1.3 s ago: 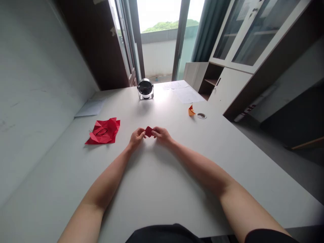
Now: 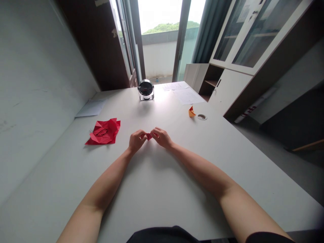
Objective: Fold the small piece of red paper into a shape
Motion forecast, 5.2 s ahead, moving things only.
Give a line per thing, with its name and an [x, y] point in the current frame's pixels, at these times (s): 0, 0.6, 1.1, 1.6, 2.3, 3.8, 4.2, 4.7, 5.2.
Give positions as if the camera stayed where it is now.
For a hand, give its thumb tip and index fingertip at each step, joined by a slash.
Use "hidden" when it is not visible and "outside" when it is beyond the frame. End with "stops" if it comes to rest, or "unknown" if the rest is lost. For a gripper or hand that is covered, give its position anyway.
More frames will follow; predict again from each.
left hand: [146, 136]/[147, 137] [142, 132]/[143, 132] [143, 133]/[144, 133] [139, 130]/[140, 130] unknown

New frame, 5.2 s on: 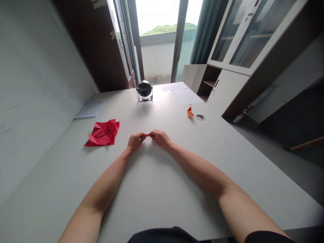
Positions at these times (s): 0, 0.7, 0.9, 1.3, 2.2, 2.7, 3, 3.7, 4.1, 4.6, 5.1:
left hand: [147, 136]/[148, 137] [146, 136]/[147, 136] [145, 135]/[146, 136] [142, 132]/[143, 137] [140, 131]/[142, 133] [142, 133]/[143, 134] [141, 132]/[142, 136] [145, 134]/[145, 136] [144, 133]/[144, 133] [145, 135]/[145, 136] [145, 135]/[146, 136]

